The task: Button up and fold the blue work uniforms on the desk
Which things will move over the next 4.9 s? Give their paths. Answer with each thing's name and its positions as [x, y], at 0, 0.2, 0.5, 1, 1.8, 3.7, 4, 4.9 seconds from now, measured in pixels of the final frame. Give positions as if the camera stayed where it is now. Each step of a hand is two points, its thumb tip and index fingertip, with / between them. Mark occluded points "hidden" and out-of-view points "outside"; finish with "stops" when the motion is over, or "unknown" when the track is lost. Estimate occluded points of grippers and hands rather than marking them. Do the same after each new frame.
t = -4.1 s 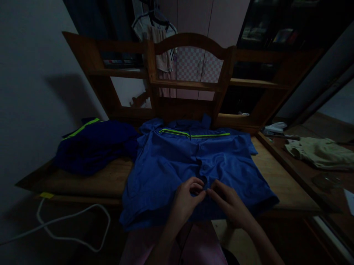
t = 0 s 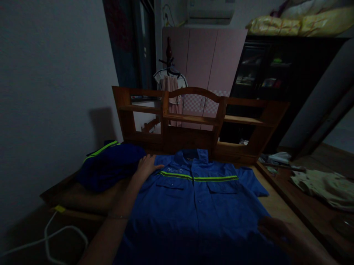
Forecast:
light blue short-sleeved work shirt: [195, 206] [195, 203] [195, 203] [195, 200] [194, 198] [194, 197] [195, 196] [193, 191]
left hand: [163, 165]/[156, 158] [160, 167]/[155, 163] [131, 159]/[125, 159] [183, 152]/[180, 148] [182, 152]/[180, 155] [171, 149]/[171, 153] [172, 148]/[173, 147] [183, 152]/[180, 148]

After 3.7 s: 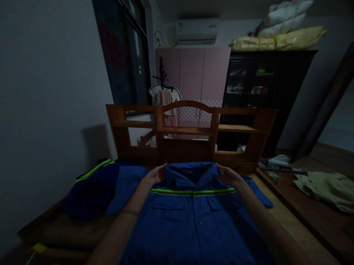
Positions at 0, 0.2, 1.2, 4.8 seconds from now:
light blue short-sleeved work shirt: [194, 218] [194, 216] [193, 209] hidden
left hand: [167, 164]/[167, 169] [168, 163]/[169, 161] [180, 165]/[177, 162] unknown

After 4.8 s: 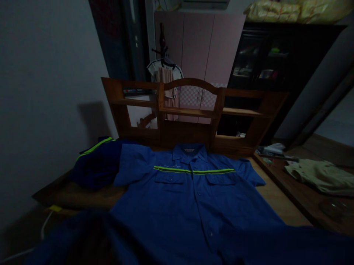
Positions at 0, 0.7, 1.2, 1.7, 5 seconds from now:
light blue short-sleeved work shirt: hidden [193, 175] [192, 176] [192, 178] [174, 184]

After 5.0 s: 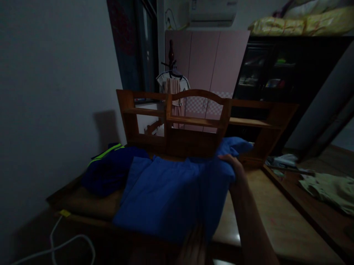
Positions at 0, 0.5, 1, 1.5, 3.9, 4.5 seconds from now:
light blue short-sleeved work shirt: [180, 195] [165, 196] [157, 199] [161, 199] [278, 210] [260, 204]
right hand: [219, 156]/[218, 155] [126, 200]/[145, 174] [169, 175]/[171, 158] [191, 174]/[196, 163] unknown

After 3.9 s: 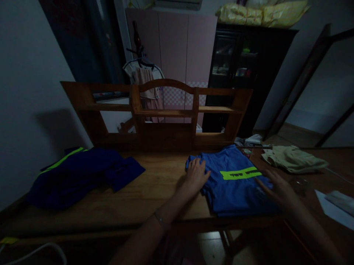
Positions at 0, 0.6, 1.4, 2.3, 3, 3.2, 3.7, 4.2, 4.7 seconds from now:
light blue short-sleeved work shirt: [235, 181] [225, 179] stops
dark blue long-sleeved work jacket: [80, 175] [80, 175] [83, 176] [113, 206] [116, 211] [120, 207] [117, 215] [126, 216] [104, 216]
left hand: [211, 173]/[208, 165] [142, 170]/[141, 168] [103, 168]/[96, 168] [105, 237]/[109, 226] [70, 224]/[47, 219] [77, 221]/[71, 214] [44, 226]/[58, 222] [82, 201]/[75, 215] outside

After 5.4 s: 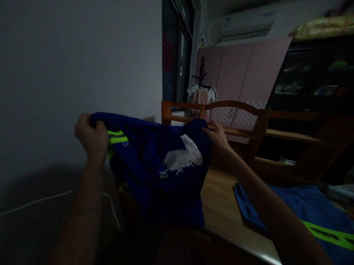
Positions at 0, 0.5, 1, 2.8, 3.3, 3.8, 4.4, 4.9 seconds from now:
dark blue long-sleeved work jacket: [163, 168] [203, 160] [212, 189] [240, 108] [233, 135] [229, 156] [225, 166] [220, 164]
left hand: [101, 123]/[99, 119] [149, 114]/[150, 109] [194, 143]/[186, 141] [207, 56]/[192, 44] unknown

